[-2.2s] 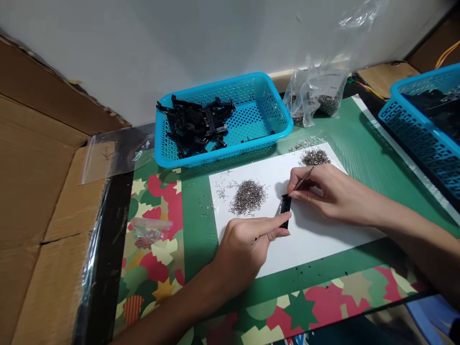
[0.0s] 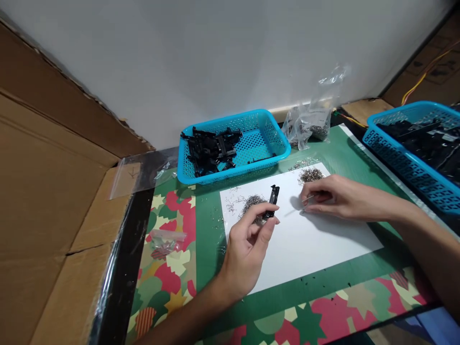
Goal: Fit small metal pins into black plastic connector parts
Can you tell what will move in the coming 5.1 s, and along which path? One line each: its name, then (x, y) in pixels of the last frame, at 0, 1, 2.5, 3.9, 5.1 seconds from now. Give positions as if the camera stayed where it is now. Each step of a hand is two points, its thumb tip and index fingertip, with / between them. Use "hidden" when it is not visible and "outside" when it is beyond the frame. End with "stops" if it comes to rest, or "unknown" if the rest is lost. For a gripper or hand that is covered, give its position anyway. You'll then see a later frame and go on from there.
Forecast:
black plastic connector part: (272, 202) (253, 196) (262, 204) (263, 202) (272, 203)
thin metal rod tool: (298, 209) (301, 210) (288, 214) (299, 241) (292, 242)
left hand: (275, 220)/(276, 211) (260, 211)/(263, 214) (272, 217)/(275, 223) (268, 219)/(251, 195) (269, 221)/(280, 204)
right hand: (304, 208)/(306, 209) (306, 204)/(301, 207) (281, 213)/(280, 219) (287, 216)/(281, 220) (288, 220)/(277, 220)

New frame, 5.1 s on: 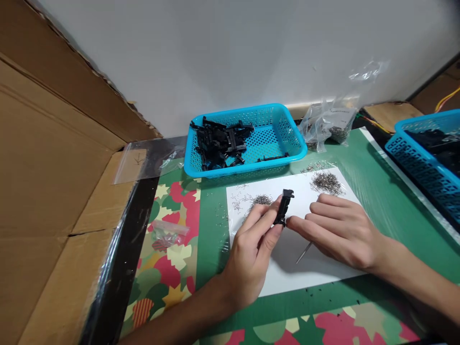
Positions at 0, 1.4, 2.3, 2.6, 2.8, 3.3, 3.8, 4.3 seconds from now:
black plastic connector part: (284, 207) (291, 210) (291, 219) (289, 216) (289, 215) (288, 210) (289, 213) (285, 209)
thin metal rod tool: (305, 252) (308, 253) (315, 248) (321, 248) (316, 250) (314, 254) (318, 259) (329, 250)
left hand: (279, 226)/(293, 209) (283, 229)/(291, 198) (280, 223)/(294, 209) (277, 223)/(291, 205) (278, 225)/(290, 203) (280, 227)/(284, 200) (278, 224)/(285, 209) (286, 233)/(285, 232)
right hand: (302, 228)/(289, 226) (303, 228)/(292, 227) (299, 228)/(290, 232) (294, 234)/(289, 230) (292, 232)/(288, 234) (291, 231)/(289, 232) (298, 232)/(291, 237) (297, 235)/(291, 239)

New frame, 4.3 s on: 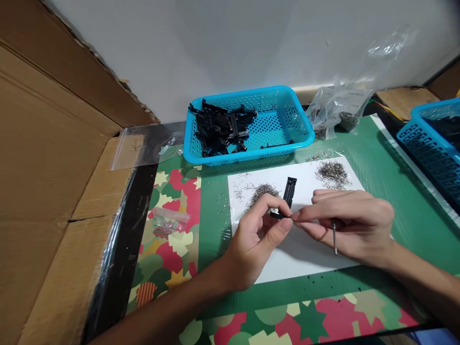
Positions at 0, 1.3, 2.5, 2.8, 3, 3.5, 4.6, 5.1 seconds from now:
black plastic connector part: (288, 196) (284, 197) (288, 204) (295, 203) (298, 204) (302, 200) (297, 213) (294, 219)
thin metal rod tool: (335, 238) (332, 242) (337, 253) (332, 244) (331, 237) (332, 223) (341, 166) (310, 195)
left hand: (289, 221)/(288, 220) (285, 220)/(291, 226) (301, 228)/(291, 204) (297, 224)/(303, 208) (285, 217)/(301, 205) (290, 219)/(282, 208) (281, 223)/(289, 219) (289, 223)/(290, 221)
right hand: (300, 222)/(295, 227) (302, 217)/(295, 219) (303, 224)/(296, 231) (301, 226)/(295, 229) (302, 224)/(292, 221) (308, 211)/(298, 214) (330, 165)/(306, 173) (291, 207)/(296, 219)

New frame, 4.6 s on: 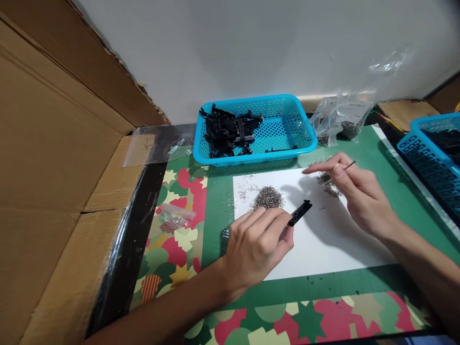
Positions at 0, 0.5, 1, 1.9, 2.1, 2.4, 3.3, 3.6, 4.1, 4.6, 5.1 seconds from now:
black plastic connector part: (299, 214) (296, 219) (295, 223) (305, 207) (305, 205) (304, 199) hidden hidden hidden hidden hidden
thin metal rod tool: (342, 171) (312, 197) (308, 203) hidden hidden hidden hidden hidden hidden (286, 202) (296, 201)
left hand: (283, 223)/(291, 220) (291, 223)/(292, 222) (291, 224)/(290, 228) (286, 219)/(294, 212) (282, 216)/(292, 210) (279, 209)/(292, 199) (238, 161)/(248, 159) (233, 141)/(239, 139) (240, 150)/(244, 152) (238, 116)/(240, 116) (269, 169)/(271, 161)
right hand: (331, 169)/(309, 176) (293, 207)/(298, 219) (292, 213)/(302, 223) (334, 167)/(329, 191) (329, 173)/(313, 187) (324, 199)/(313, 188) outside outside/(457, 116) (308, 193)/(300, 193) (281, 203)/(280, 204) (298, 202)/(293, 206)

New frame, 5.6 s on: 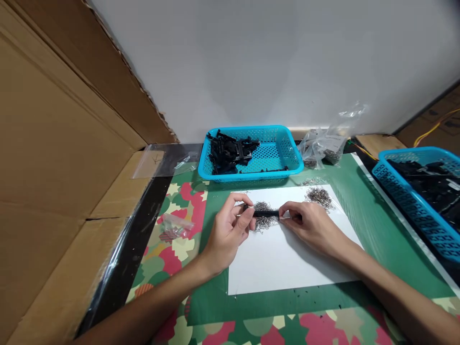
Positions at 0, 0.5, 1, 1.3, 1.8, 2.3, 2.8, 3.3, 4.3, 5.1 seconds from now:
black plastic connector part: (264, 213) (256, 204) (259, 210) (265, 215) (268, 234) (269, 231) (265, 231) (265, 231) (275, 217) (281, 224)
thin metal rod tool: (287, 218) (297, 214) (293, 219) (306, 225) (307, 242) (308, 248) (301, 267) (301, 270) (324, 261) (322, 271)
left hand: (254, 207)/(250, 208) (258, 212)/(242, 214) (258, 210)/(252, 212) (264, 215)/(262, 218) (275, 240)/(277, 232) (279, 238)/(280, 233) (278, 231)/(277, 238) (277, 232)/(278, 238) (273, 230)/(269, 228) (277, 244)/(284, 233)
right hand: (286, 219)/(279, 220) (289, 213)/(286, 217) (288, 213)/(285, 218) (287, 221)/(289, 229) (285, 232)/(281, 236) (287, 229)/(284, 236) (286, 229)/(283, 233) (286, 232)/(280, 230) (296, 230)/(291, 231) (290, 244)/(282, 244)

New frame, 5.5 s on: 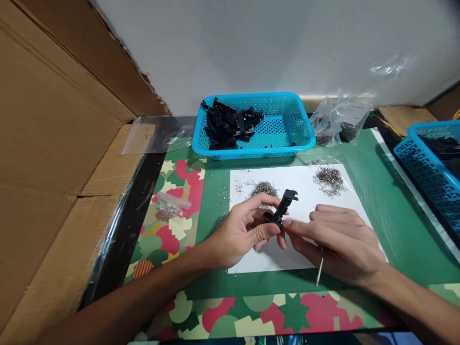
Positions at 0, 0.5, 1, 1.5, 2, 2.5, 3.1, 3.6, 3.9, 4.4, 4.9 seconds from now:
black plastic connector part: (283, 208) (285, 209) (291, 217) (290, 208) (293, 219) (285, 227) (285, 227) (285, 227) (284, 229) (290, 219) (284, 210)
thin metal rod tool: (321, 266) (330, 267) (324, 251) (326, 227) (327, 200) (304, 209) (301, 208) (301, 214) (301, 217) (351, 161) (322, 196)
left hand: (285, 226)/(283, 213) (282, 226)/(273, 220) (274, 208)/(278, 227) (283, 231)/(276, 211) (281, 228)/(281, 224) (283, 231)/(283, 229) (285, 231)/(280, 231) (285, 231)/(280, 232) (282, 231)/(278, 235) (281, 227)/(281, 221) (275, 224)/(275, 216)
right hand: (293, 228)/(282, 228) (290, 235)/(279, 234) (296, 230)/(281, 221) (291, 216)/(286, 217) (323, 197)/(291, 195) (285, 213)/(293, 231) (290, 217)/(291, 225) (291, 224)/(291, 230) (299, 231)/(294, 235) (337, 169)/(337, 183) (314, 201)/(316, 202)

